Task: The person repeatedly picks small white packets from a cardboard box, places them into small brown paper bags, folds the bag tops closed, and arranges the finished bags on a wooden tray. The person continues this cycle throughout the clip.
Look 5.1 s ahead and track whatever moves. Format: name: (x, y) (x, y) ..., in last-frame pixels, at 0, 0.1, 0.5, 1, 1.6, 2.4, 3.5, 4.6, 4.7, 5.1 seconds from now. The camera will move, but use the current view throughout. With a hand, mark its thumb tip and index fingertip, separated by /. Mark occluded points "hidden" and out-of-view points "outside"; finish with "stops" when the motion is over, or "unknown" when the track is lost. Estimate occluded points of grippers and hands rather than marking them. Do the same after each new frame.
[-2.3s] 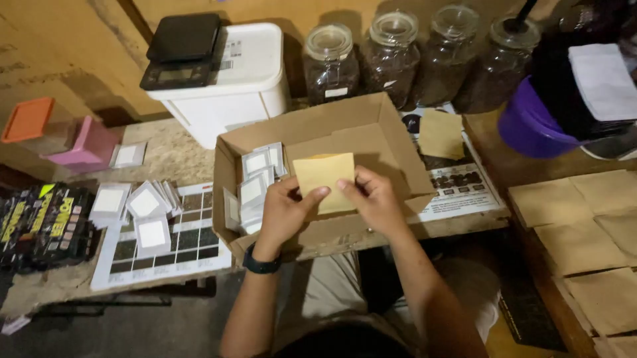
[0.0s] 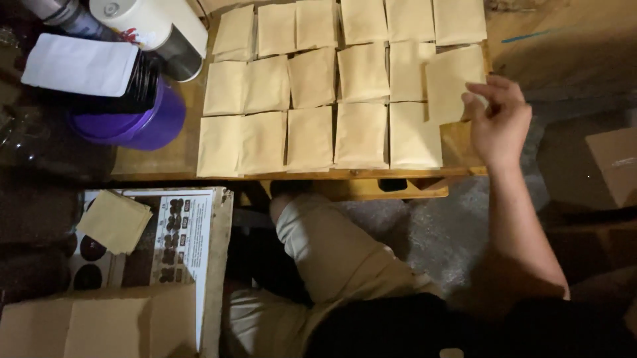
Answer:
small brown paper bag: (112, 222) (112, 222) (112, 222) (112, 222) (112, 222) (113, 219) (85, 247) outside outside outside
right hand: (470, 97)/(470, 90) (476, 86)/(477, 80) (464, 91)/(475, 82) (457, 98)/(462, 89) (216, 250)/(208, 246) (148, 225)/(135, 234) (118, 250)/(98, 228) outside outside outside

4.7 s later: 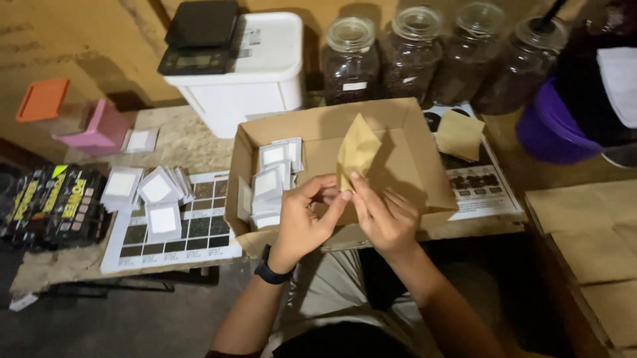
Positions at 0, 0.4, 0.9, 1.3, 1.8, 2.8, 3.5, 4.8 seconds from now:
small brown paper bag: (357, 151) (331, 158) (320, 168) (312, 175) (272, 179) (284, 180) (272, 183) (245, 177)
left hand: (350, 195)/(345, 181) (329, 195)/(327, 182) (317, 188)/(318, 179) (318, 195)/(310, 179) (291, 183)/(269, 144) (274, 180)/(257, 156) (260, 184)/(247, 156) (242, 174)/(218, 161)
right hand: (356, 188)/(347, 177) (328, 201)/(333, 183) (324, 192)/(327, 175) (327, 183)/(319, 179) (306, 200)/(301, 198) (322, 189)/(326, 194) (305, 207)/(308, 199) (288, 204)/(278, 183)

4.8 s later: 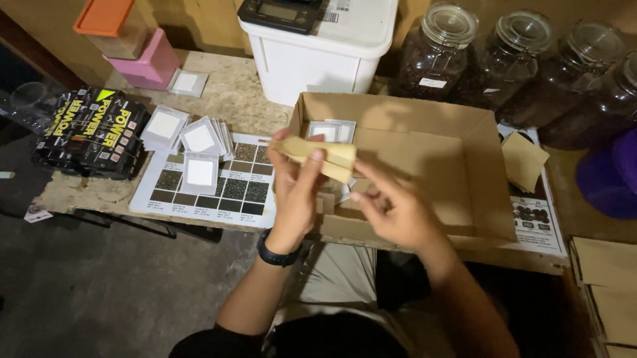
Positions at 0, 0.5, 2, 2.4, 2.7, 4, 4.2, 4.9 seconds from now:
small brown paper bag: (318, 156) (286, 150) (304, 146) (305, 146) (304, 147) (310, 151) (309, 151) (314, 159)
small white packet: hidden (328, 157) (372, 156) (361, 162) (361, 160) (351, 168) (348, 168) hidden
left hand: (316, 152)/(286, 130) (270, 148)/(248, 142) (281, 141)/(269, 133) (284, 144)/(274, 131) (284, 144)/(274, 130) (302, 148)/(283, 130) (298, 148)/(283, 130) (308, 152)/(290, 130)
right hand: (353, 195)/(351, 171) (333, 166)/(328, 159) (371, 161)/(378, 155) (368, 161)/(368, 161) (372, 161)/(371, 163) (360, 165)/(350, 162) (358, 167)/(349, 163) (326, 195)/(327, 175)

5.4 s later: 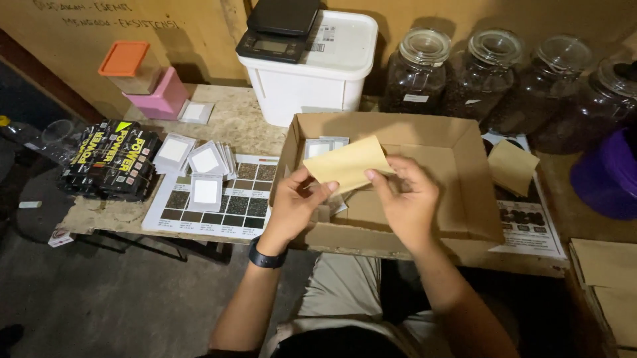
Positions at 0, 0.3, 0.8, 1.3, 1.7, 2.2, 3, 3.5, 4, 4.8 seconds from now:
small brown paper bag: (347, 165) (357, 175) (379, 195) (399, 211) (390, 200) (384, 197) (480, 270) (550, 338) outside outside
left hand: (336, 187)/(329, 168) (350, 199)/(337, 169) (386, 208)/(380, 190) (405, 194)/(398, 189) (388, 181)/(376, 193) (378, 182)/(375, 183) (484, 258)/(471, 263) (573, 321)/(562, 322) outside outside
right hand: (369, 174)/(380, 161) (379, 176)/(415, 146) (387, 185)/(384, 187) (418, 203)/(410, 213) (424, 267)/(418, 268) (414, 243)/(416, 243) (460, 311)/(472, 287) outside outside outside

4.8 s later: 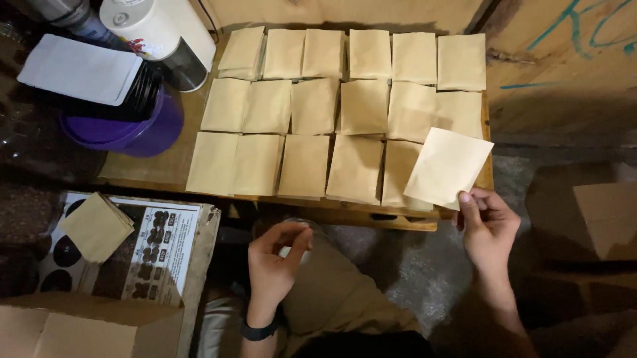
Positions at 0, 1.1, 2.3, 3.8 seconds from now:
small brown paper bag: (448, 169) (443, 190) (282, 129) (223, 104)
left hand: (307, 233)/(309, 233) (343, 248)/(342, 245) (300, 157)/(272, 132) (216, 304)/(189, 302)
right hand: (463, 194)/(459, 194) (460, 224)/(457, 219) (364, 225)/(367, 197) (302, 306)/(296, 298)

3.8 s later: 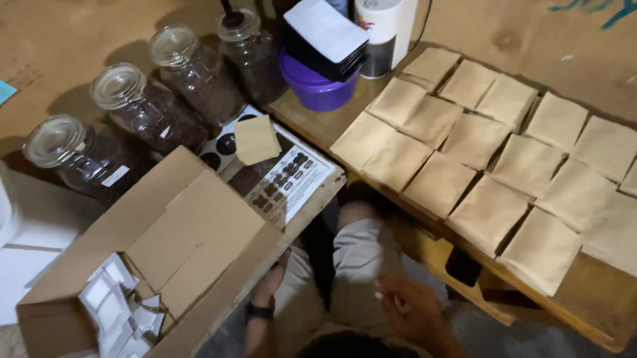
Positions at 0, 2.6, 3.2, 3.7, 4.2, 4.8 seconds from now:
small brown paper bag: (257, 139) (244, 137) (250, 126) (169, 269) (159, 298) (159, 302)
left hand: (288, 249)/(268, 235) outside outside/(208, 335) (135, 339)/(122, 317) (131, 339)/(138, 342) (122, 336)/(129, 338)
right hand: (380, 294)/(377, 284) (262, 153)/(260, 150) (274, 134)/(272, 133) (227, 243)/(221, 234) (214, 261)/(211, 261) (209, 275)/(211, 277)

